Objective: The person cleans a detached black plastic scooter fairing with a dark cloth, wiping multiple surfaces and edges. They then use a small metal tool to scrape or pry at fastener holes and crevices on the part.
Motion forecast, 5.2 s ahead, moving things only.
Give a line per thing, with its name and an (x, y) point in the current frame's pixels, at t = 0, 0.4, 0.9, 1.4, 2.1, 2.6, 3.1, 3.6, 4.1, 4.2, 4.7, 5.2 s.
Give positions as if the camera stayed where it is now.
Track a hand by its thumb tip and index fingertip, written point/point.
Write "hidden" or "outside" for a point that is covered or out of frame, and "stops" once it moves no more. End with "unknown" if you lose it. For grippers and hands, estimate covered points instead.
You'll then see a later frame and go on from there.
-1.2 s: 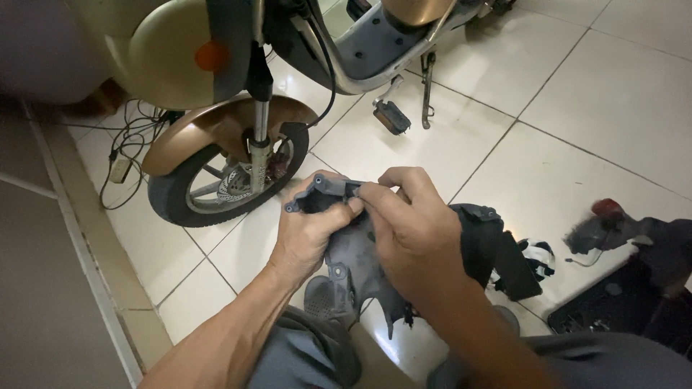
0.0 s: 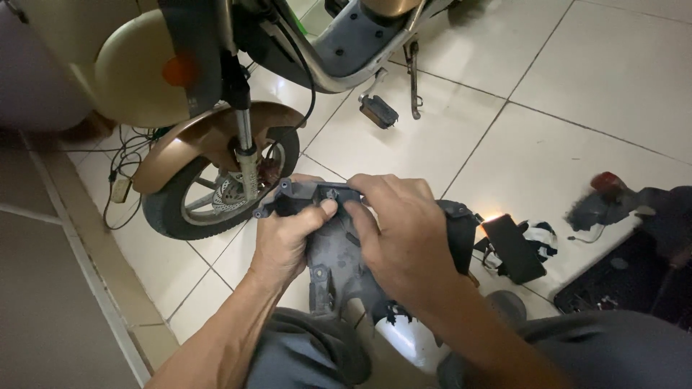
black plastic scooter fairing: (348, 254) (348, 254) (350, 234) (354, 235) (354, 243) (354, 244) (345, 245) (346, 257) (349, 259) stops
left hand: (331, 205)/(320, 195) (332, 205)/(321, 194) (294, 179)/(300, 181) (296, 178)/(295, 180) (297, 181)/(300, 184) (300, 183)/(301, 185) (321, 193)/(312, 190) (337, 224)/(339, 200) (349, 236)/(343, 201) (351, 237)/(344, 202) (357, 232)/(344, 204) (352, 216)/(342, 198)
right hand: (352, 203)/(351, 187) (358, 204)/(352, 187) (383, 195)/(392, 163) (415, 182)/(396, 169) (411, 187)/(397, 177) (410, 188)/(400, 175) (359, 226)/(355, 210) (352, 216)/(344, 233) (364, 214)/(364, 236) (365, 214)/(365, 236) (365, 215)/(361, 231) (363, 219)/(361, 207)

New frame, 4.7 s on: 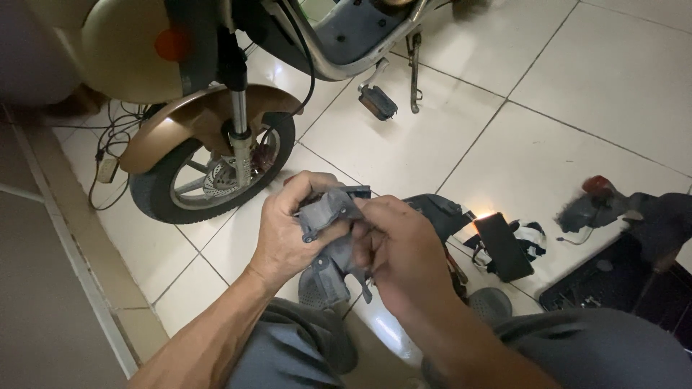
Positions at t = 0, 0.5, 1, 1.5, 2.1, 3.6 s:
black plastic scooter fairing: (345, 249) (345, 252) (347, 267) (361, 277) (361, 276) (356, 275)
small metal clip: hidden hidden hidden hidden (349, 210) (375, 198)
left hand: (352, 222)/(340, 193) (347, 206)/(338, 188) (351, 206)/(342, 198) (348, 211)/(347, 209) (337, 213)/(340, 216) (327, 216)/(333, 216)
right hand: (361, 206)/(357, 222) (359, 209)/(357, 197) (362, 201)/(346, 194) (357, 205)/(349, 200) (362, 209)/(354, 207) (381, 196)/(377, 183)

